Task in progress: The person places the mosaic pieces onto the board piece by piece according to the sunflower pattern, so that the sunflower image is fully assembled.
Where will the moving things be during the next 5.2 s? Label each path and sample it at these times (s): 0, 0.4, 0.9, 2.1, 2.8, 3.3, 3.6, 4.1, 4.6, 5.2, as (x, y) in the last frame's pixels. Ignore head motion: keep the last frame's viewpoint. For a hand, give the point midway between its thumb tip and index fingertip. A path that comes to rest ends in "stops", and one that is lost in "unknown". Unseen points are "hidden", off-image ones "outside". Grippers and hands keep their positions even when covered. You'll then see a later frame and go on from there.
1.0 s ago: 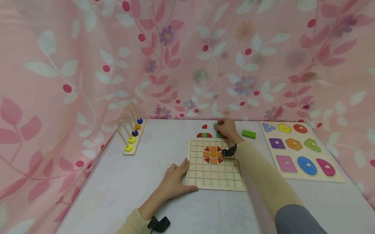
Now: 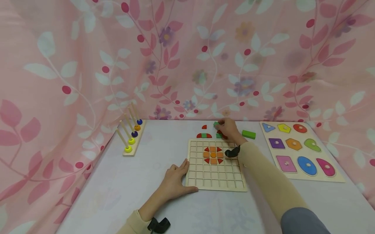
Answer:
green square tile: (216, 124) (217, 129) (219, 145) (215, 168) stops
right hand: (216, 124) (217, 129) (219, 147) (215, 170) (215, 169) (215, 170) (214, 170) (214, 171) (214, 170) (222, 142)

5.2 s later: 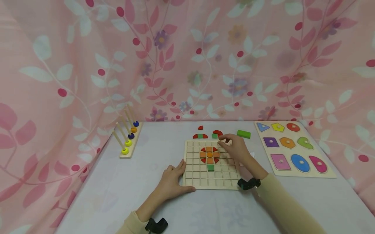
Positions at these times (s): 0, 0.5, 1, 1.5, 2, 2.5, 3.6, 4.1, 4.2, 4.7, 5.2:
green square tile: (214, 136) (214, 136) (214, 136) (214, 135) (212, 135) (212, 135) (212, 155) (211, 172) (211, 175) stops
right hand: (218, 142) (213, 136) (215, 136) (213, 136) (212, 136) (212, 136) (212, 157) (211, 175) (211, 177) stops

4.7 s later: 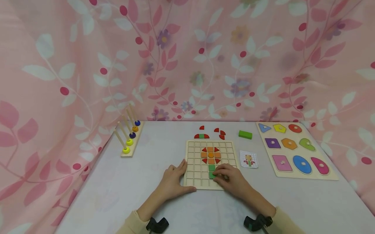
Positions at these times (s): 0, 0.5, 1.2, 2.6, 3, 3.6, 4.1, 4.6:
right hand: (212, 179) (212, 179) (212, 179) (203, 135) stops

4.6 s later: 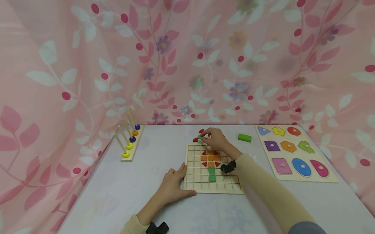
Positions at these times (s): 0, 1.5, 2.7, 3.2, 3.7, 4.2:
green square tile: (200, 136) (213, 184) stops
right hand: (200, 138) (212, 187) (212, 189) (212, 189) (212, 189) (219, 167)

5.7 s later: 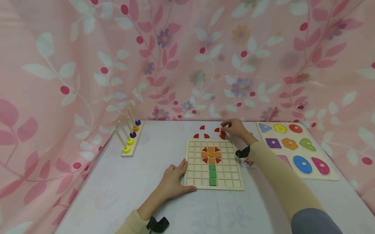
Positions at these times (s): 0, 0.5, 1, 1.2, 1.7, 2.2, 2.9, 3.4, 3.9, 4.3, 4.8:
red quarter-circle tile: (217, 130) (217, 130) (217, 129) (217, 128) (220, 127) (223, 127) (217, 148) (219, 165) (219, 168) stops
right hand: (221, 127) (217, 130) (214, 131) (214, 130) (216, 129) (220, 129) (215, 149) (218, 166) stops

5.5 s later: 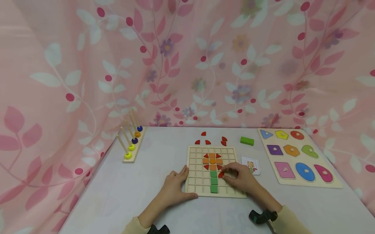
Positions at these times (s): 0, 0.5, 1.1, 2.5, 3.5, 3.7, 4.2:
red quarter-circle tile: (224, 139) (224, 139) (224, 139) (224, 138) (223, 138) (223, 143) (227, 167)
right hand: (221, 175) (221, 175) (229, 150) (221, 137) (220, 138) (220, 144) (225, 169)

